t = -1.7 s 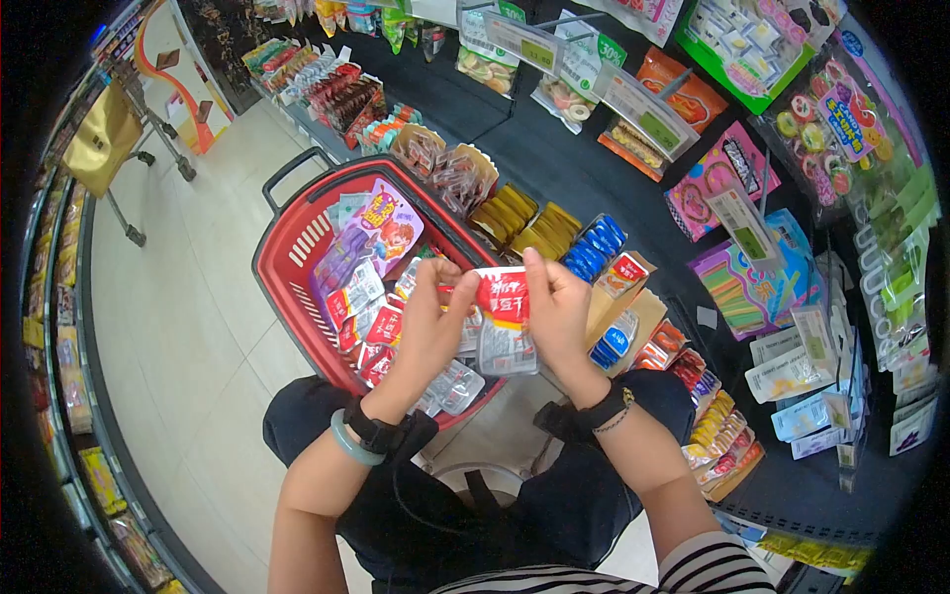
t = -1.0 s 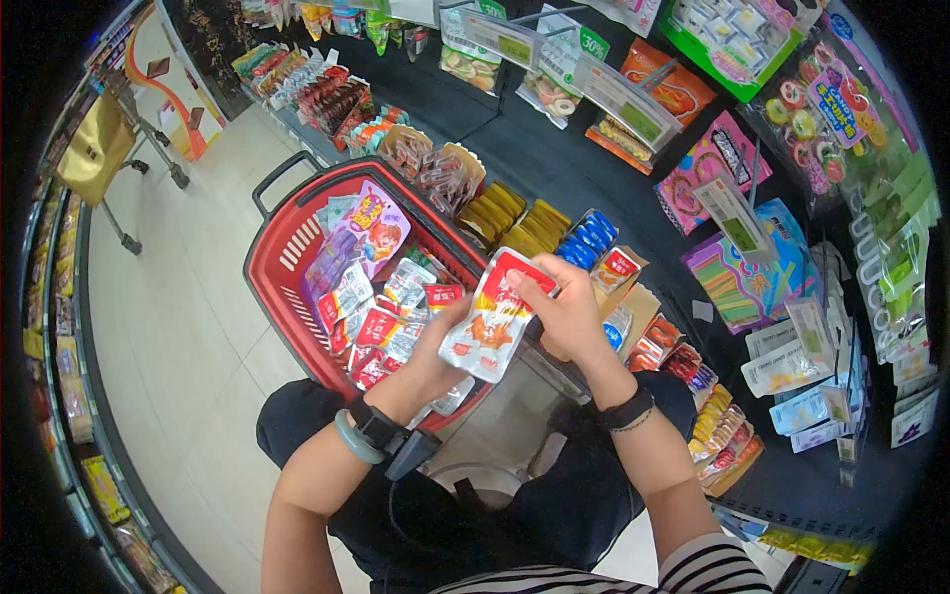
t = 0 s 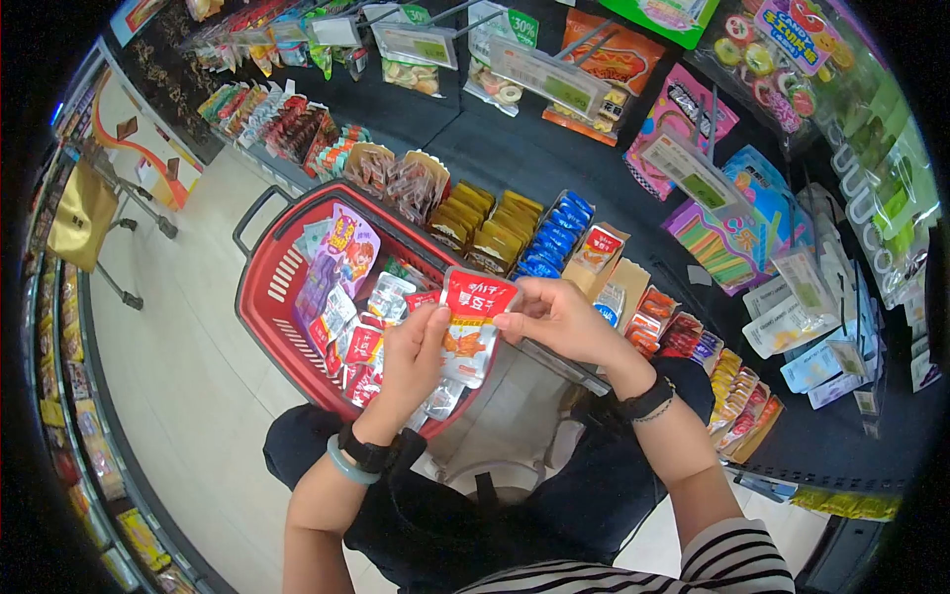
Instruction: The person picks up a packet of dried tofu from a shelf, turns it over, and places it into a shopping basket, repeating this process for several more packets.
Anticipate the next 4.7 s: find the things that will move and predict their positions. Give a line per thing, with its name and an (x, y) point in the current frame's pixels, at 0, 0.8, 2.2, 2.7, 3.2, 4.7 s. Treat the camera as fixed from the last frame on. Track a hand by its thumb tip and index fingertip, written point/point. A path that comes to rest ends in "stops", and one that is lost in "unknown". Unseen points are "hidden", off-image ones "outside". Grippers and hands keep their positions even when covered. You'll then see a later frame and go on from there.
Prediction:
red and white dried tofu packet: (471, 327) (606, 255) stops
red and white dried tofu packet: (422, 304) (422, 304) (436, 325) (403, 299) (450, 324) (451, 327)
left hand: (444, 311)/(453, 327) (595, 300)/(586, 283) (424, 385)/(405, 326) (416, 346)/(367, 281) (437, 318)/(439, 308) (424, 300)/(438, 303)
right hand: (499, 325)/(495, 313) (625, 257)/(623, 259) (466, 324)/(463, 323) (432, 277)/(415, 278) (453, 294)/(449, 286) (456, 290)/(458, 294)

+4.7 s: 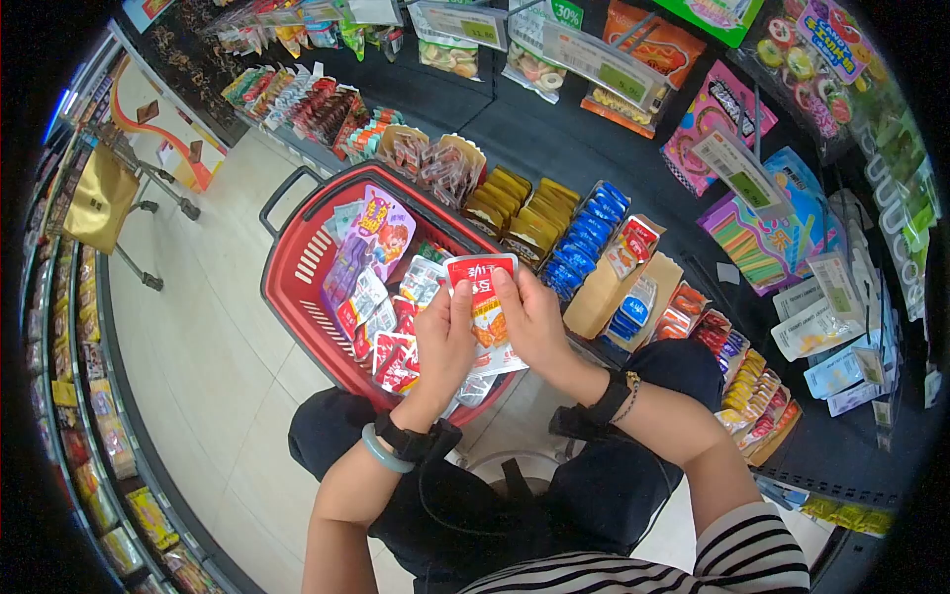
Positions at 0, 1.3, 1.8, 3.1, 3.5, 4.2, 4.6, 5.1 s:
red and white dried tofu packet: (487, 313) (497, 335) (484, 307) (519, 339) (601, 334) (652, 280) (633, 263) (637, 252)
left hand: (464, 285)/(477, 288) (458, 284)/(457, 311) (449, 280)/(453, 306) (494, 302)/(486, 317) (572, 361)/(568, 353) (589, 296)/(601, 316) (619, 278)/(610, 270) (623, 272)/(617, 258)
right hand: (499, 276)/(499, 280) (505, 264)/(500, 299) (489, 290)/(480, 290) (541, 315)/(541, 307) (618, 301)/(608, 306) (669, 261)/(665, 258) (645, 261)/(641, 259) (644, 268)/(641, 257)

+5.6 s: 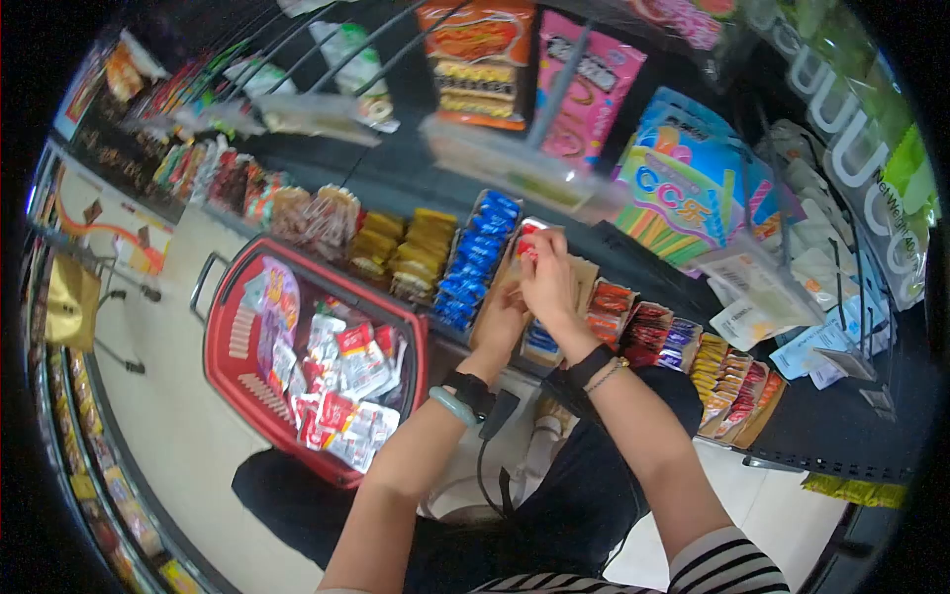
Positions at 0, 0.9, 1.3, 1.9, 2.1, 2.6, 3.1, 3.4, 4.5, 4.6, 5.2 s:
red and white dried tofu packet: (525, 255) (469, 279) stops
red and white dried tofu packet: (364, 358) (345, 356) (341, 361) (356, 372) (350, 370) (319, 353) (330, 339) (322, 344) (320, 385) (323, 399) (363, 364)
left hand: (527, 298)/(519, 281) (310, 345)/(319, 338) (312, 350)/(315, 346) (325, 348)/(326, 352) (316, 346)/(323, 349) (282, 339)/(293, 340) (299, 353)/(306, 347) (285, 355)/(297, 352) (300, 362)/(315, 385) (316, 370)/(325, 397) (337, 367)/(357, 359)
right hand: (530, 256)/(531, 240) (346, 353)/(357, 338) (321, 351)/(321, 339) (331, 347)/(328, 344) (326, 343)/(325, 338) (312, 342)/(319, 349) (319, 340)/(327, 334) (314, 340)/(321, 342) (306, 345)/(302, 307) (295, 376)/(289, 349) (341, 335)/(350, 331)

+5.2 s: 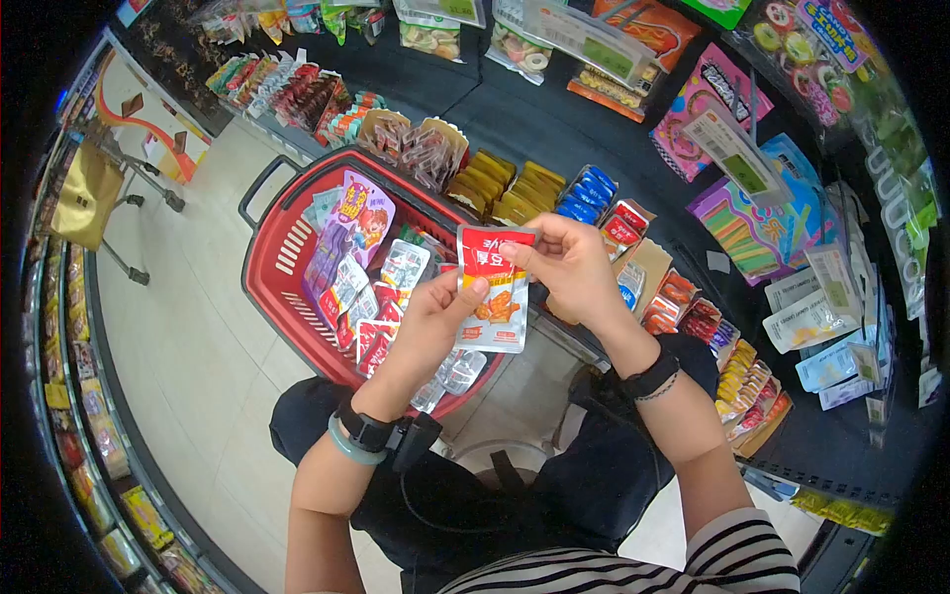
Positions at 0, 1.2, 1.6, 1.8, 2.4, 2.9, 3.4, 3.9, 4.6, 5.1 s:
red and white dried tofu packet: (493, 288) (616, 232) stops
red and white dried tofu packet: hidden (465, 295) (465, 295) (462, 294) (433, 239) (462, 308) (474, 299) (475, 306) (469, 292) (481, 274)
left hand: (485, 281)/(500, 279) (602, 250)/(613, 248) (600, 297)/(603, 289) (493, 322)/(483, 279) (382, 256)/(396, 241) (444, 284)/(448, 267) (458, 273)/(455, 274) (456, 266)/(455, 268) (448, 261)/(453, 259) (446, 257)/(455, 268)
right hand: (507, 247)/(513, 246) (636, 241)/(633, 233) (603, 226)/(601, 220) (519, 277)/(513, 273) (491, 242)/(493, 219) (462, 295)/(464, 287) (467, 269)/(472, 267) (467, 262)/(474, 259) (461, 260)/(460, 256) (493, 228)/(483, 245)

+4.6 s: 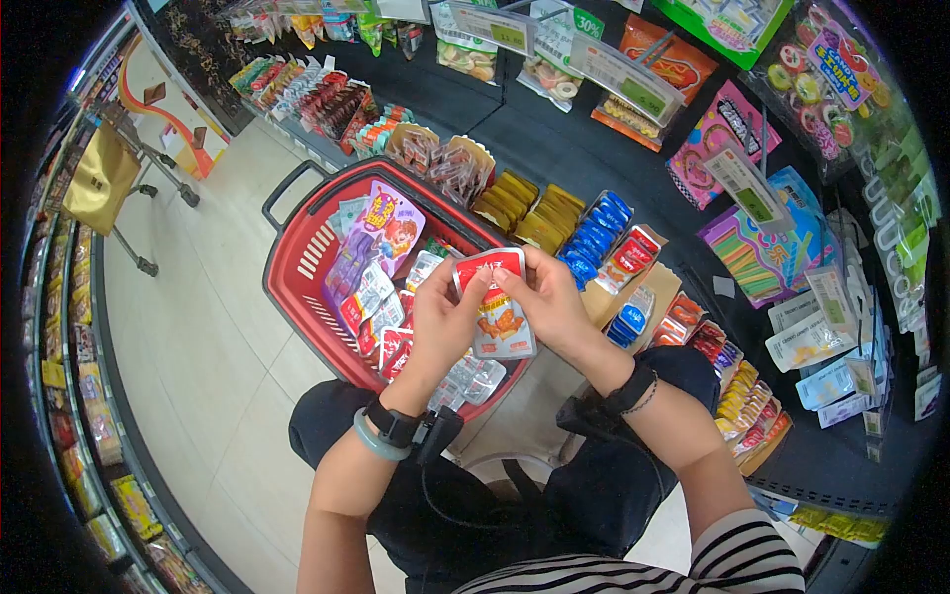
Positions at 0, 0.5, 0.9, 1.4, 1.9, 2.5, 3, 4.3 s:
red and white dried tofu packet: (497, 304) (511, 288) (503, 289) (483, 308) (505, 324) (496, 327) (459, 315) (543, 345)
left hand: (485, 273)/(489, 271) (485, 269)/(491, 280) (469, 267)/(478, 278) (445, 253)/(466, 259) (482, 271)/(486, 286) (441, 263)/(470, 294) (435, 251)/(510, 275) (546, 311)/(544, 329)
right hand: (497, 273)/(495, 270) (530, 245)/(518, 260) (529, 256)/(506, 267) (506, 283)/(494, 293) (524, 258)/(512, 283) (518, 250)/(500, 282) (571, 248)/(534, 257) (563, 312)/(566, 329)

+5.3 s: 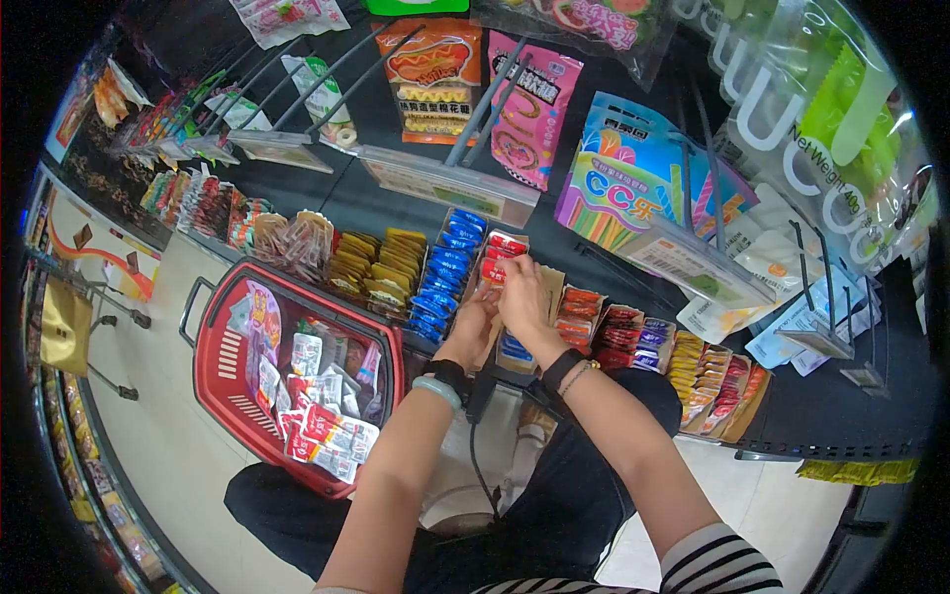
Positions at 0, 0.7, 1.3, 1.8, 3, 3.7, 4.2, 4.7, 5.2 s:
red and white dried tofu packet: hidden hidden (299, 405) (308, 394) (299, 377) (312, 375) (293, 385) (285, 384) (294, 400)
left hand: (493, 301)/(489, 281) (312, 405)/(303, 388) (260, 377)/(265, 372) (294, 377)/(293, 373) (279, 358)/(287, 359) (300, 372)/(305, 386) (264, 368)/(292, 369) (254, 363)/(282, 368) (274, 384)/(284, 375)
right hand: (512, 285)/(502, 264) (351, 402)/(343, 390) (301, 410)/(298, 396) (303, 375)/(303, 362) (292, 348)/(300, 349) (304, 340)/(318, 349) (289, 365)/(298, 377) (283, 366)/(290, 376) (290, 356)/(307, 373)

